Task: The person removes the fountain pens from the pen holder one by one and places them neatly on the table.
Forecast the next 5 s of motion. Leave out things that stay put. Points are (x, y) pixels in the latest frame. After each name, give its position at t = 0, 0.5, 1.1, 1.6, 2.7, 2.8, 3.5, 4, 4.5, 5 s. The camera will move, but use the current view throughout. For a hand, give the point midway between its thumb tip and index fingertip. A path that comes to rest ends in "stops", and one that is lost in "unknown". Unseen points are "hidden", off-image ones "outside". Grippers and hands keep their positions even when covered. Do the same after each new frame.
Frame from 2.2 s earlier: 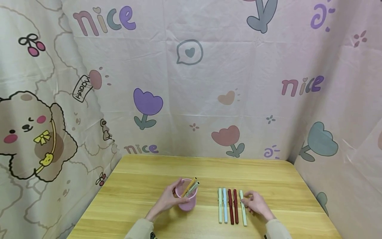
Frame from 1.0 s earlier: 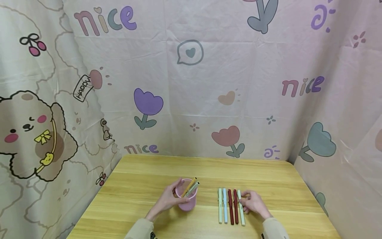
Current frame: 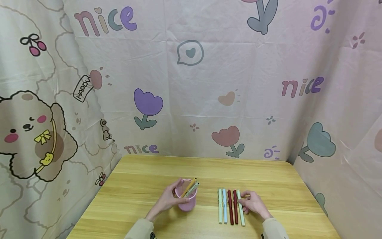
right hand: (237, 203) (237, 203) (237, 198) (230, 194) (206, 190) (204, 189) (193, 187) stops

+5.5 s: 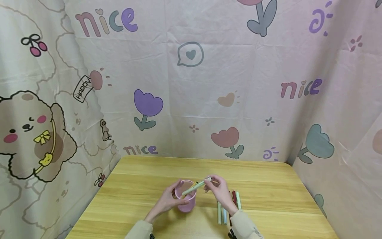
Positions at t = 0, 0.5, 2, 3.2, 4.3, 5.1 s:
pale green fountain pen: (197, 186) (210, 179) (247, 194) (248, 207) (247, 209) (245, 210)
right hand: (201, 182) (216, 175) (245, 185) (242, 201) stops

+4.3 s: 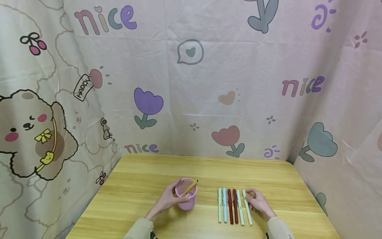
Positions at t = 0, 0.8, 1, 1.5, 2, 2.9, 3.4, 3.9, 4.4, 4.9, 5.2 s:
right hand: (243, 197) (242, 198) (241, 198) (241, 198) (241, 198) (241, 198) (242, 196) (234, 192) (216, 190) (198, 186) (191, 185)

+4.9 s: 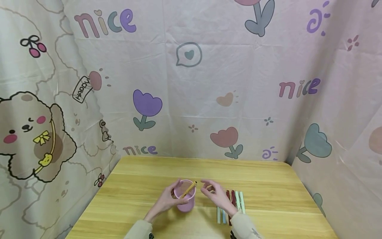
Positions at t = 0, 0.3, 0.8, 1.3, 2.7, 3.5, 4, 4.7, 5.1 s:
yellow fountain pen: (188, 190) (188, 190) (188, 190) (190, 190) (211, 183) (237, 188) (251, 198) (252, 208) (253, 210)
right hand: (197, 187) (190, 186) (188, 187) (190, 188) (217, 178) (240, 182) (246, 187) (246, 196) (246, 198)

